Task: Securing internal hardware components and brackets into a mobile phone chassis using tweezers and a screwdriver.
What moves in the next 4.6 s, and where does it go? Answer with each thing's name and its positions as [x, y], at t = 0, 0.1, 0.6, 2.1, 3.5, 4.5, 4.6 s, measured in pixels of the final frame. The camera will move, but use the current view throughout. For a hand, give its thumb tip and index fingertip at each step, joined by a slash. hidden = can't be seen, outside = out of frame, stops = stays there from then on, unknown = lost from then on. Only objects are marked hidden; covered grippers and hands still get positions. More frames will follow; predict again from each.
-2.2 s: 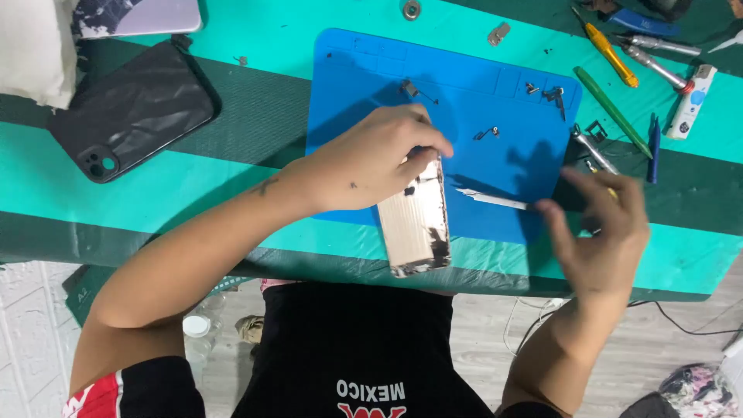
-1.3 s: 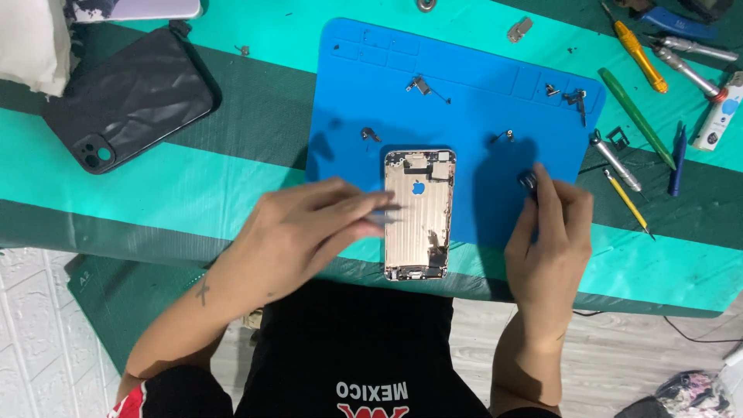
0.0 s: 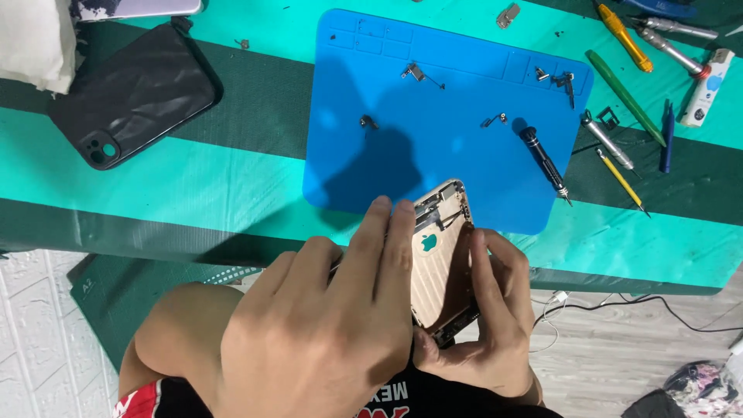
left hand: [389, 246]/[401, 211] [386, 260]/[398, 210] [403, 256]/[405, 214] [419, 258]/[410, 209] [404, 249]/[399, 208] [411, 246]/[402, 204] [414, 244]/[401, 206]
right hand: [415, 329]/[482, 235] [411, 332]/[478, 238] [409, 330]/[485, 242] [434, 300]/[487, 244] [403, 308]/[475, 240] [418, 291]/[478, 243] [424, 288]/[476, 241]

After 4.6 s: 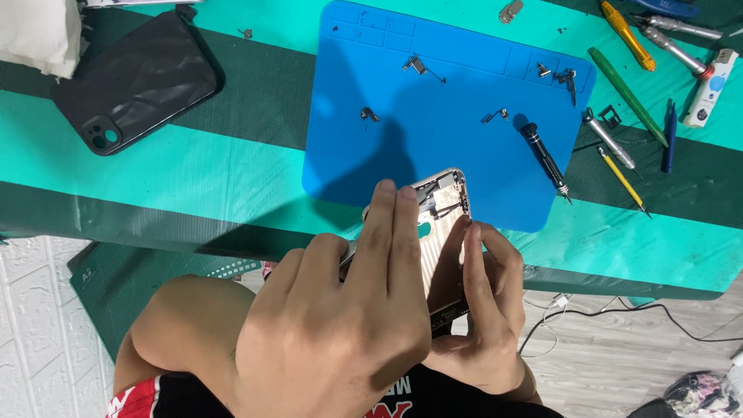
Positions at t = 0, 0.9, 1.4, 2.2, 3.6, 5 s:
gold phone chassis: [439, 250] [440, 242] [589, 196] [429, 182] stops
metal tweezers: [424, 197] [419, 192] [345, 171] [433, 106] [422, 138] [412, 137]
left hand: [411, 229]/[400, 191] [392, 232]/[397, 193] [307, 176]/[330, 151] [434, 119]/[426, 102] [434, 153]/[457, 106] [421, 138]/[448, 129]
right hand: [421, 279]/[475, 231] [403, 300]/[481, 226] [539, 241]/[639, 200] [476, 189]/[488, 162] [485, 130]/[482, 135] [469, 159]/[461, 168]

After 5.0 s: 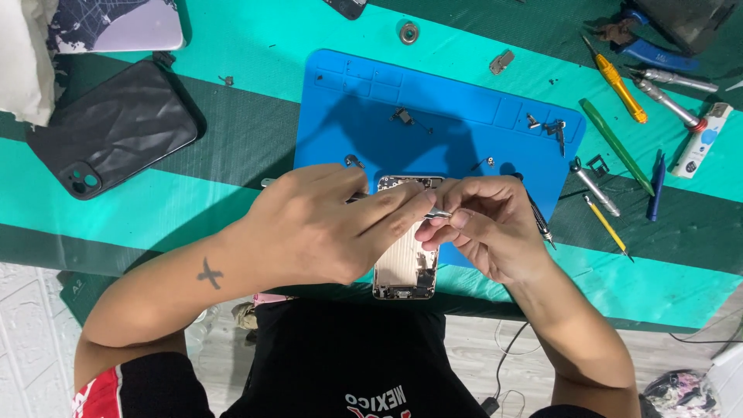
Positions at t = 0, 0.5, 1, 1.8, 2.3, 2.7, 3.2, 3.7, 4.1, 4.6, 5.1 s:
metal tweezers: [389, 202] [386, 201] [385, 202] [424, 223] [421, 225] [421, 227] [422, 226] [419, 218] [419, 213] [389, 146] [387, 136]
left hand: [398, 203]/[426, 195] [400, 202]/[424, 196] [405, 205]/[424, 196] [396, 217]/[426, 209] [387, 213]/[424, 214] [395, 217]/[425, 210] [390, 214]/[426, 211] [384, 199]/[421, 207] [378, 191]/[415, 202] [390, 155]/[404, 128] [421, 145]/[435, 139]
right hand: [449, 215]/[441, 220] [451, 215]/[442, 216] [453, 223]/[447, 213] [447, 230]/[442, 228] [446, 232]/[443, 233] [447, 234]/[441, 233] [447, 234]/[441, 233] [450, 226]/[443, 224] [454, 224]/[450, 221] [497, 194]/[504, 184] [508, 176]/[516, 172]

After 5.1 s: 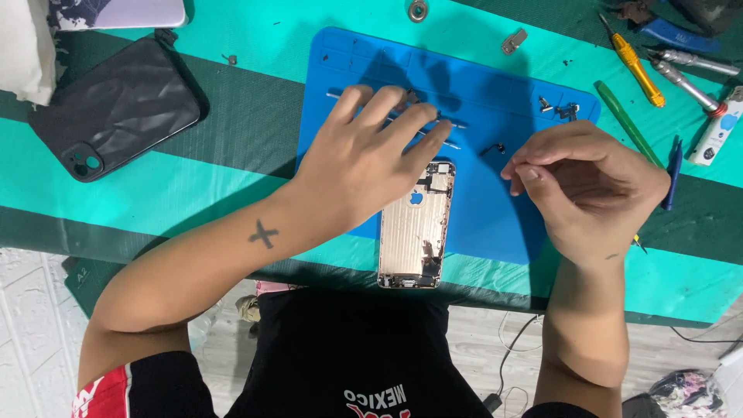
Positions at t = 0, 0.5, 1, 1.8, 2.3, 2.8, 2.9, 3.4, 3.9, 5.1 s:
left hand: [431, 130]/[445, 124] [460, 181]/[464, 181] [457, 198]/[454, 190] [456, 192]/[462, 187] [462, 207]/[467, 180] [454, 192]/[445, 199] [456, 189]/[452, 191] [448, 177]/[469, 175] [421, 154]/[427, 167] [453, 203]/[454, 203]
right hand: [521, 161]/[529, 156] [477, 188]/[497, 173] [462, 196]/[486, 178] [462, 194]/[485, 179] [468, 191]/[486, 177] [455, 207]/[477, 192] [458, 204]/[477, 185] [466, 190]/[460, 171] [469, 175]/[473, 177] [464, 199]/[469, 195]

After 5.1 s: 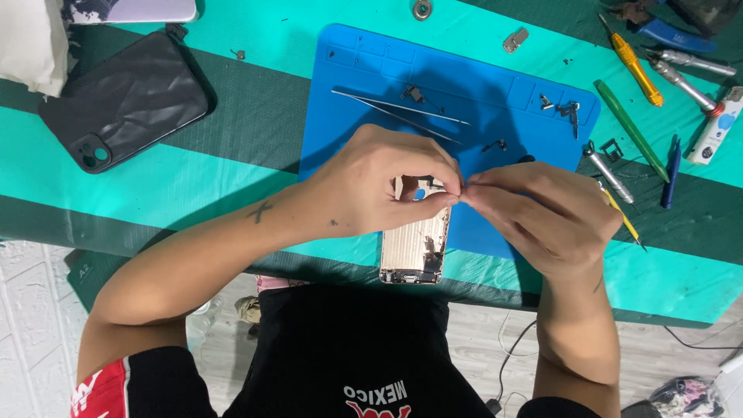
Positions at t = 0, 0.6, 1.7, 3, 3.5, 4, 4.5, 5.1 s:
gold phone chassis: [414, 228] [414, 228] [414, 228] [493, 236] [499, 296] [495, 326] [472, 323] [468, 331]
left hand: [455, 198]/[455, 199] [456, 218]/[458, 207] [388, 159]/[405, 166] [479, 301]/[521, 176] [460, 266]/[458, 228] [448, 259]/[446, 252] [440, 263]/[436, 248] [433, 240]/[420, 242]
right hand: [465, 195]/[470, 191] [468, 215]/[467, 212] [477, 170]/[477, 170] [512, 206]/[516, 198] [475, 233]/[475, 222] [469, 283]/[469, 257] [452, 283]/[454, 262] [444, 283]/[446, 264]

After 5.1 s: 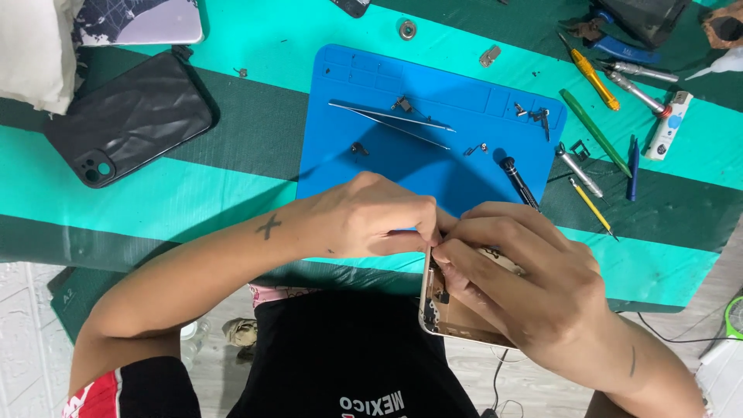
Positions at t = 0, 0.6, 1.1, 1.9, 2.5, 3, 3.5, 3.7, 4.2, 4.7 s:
gold phone chassis: [470, 304] [473, 305] [468, 308] [493, 245] [496, 250] [462, 242] [458, 253] [462, 251] [474, 247] [472, 248]
black precision screwdriver: [521, 187] [521, 187] [521, 187] [521, 187] [521, 187] [521, 187] [564, 269] [586, 310] [502, 275] [503, 274]
left hand: [429, 235]/[417, 237] [434, 248]/[427, 244] [434, 253]/[429, 248] [432, 217]/[463, 207] [438, 216]/[473, 206] [424, 205]/[450, 204] [419, 212]/[448, 216] [420, 215]/[460, 223] [429, 222]/[433, 248] [437, 230]/[472, 224]
right hand: [444, 267]/[445, 249] [453, 273]/[447, 250] [459, 285]/[450, 258] [540, 241]/[558, 199] [544, 248]/[571, 219] [584, 217]/[586, 206] [600, 214]/[623, 207] [539, 302]/[552, 290] [463, 258]/[473, 254] [460, 260]/[477, 255]

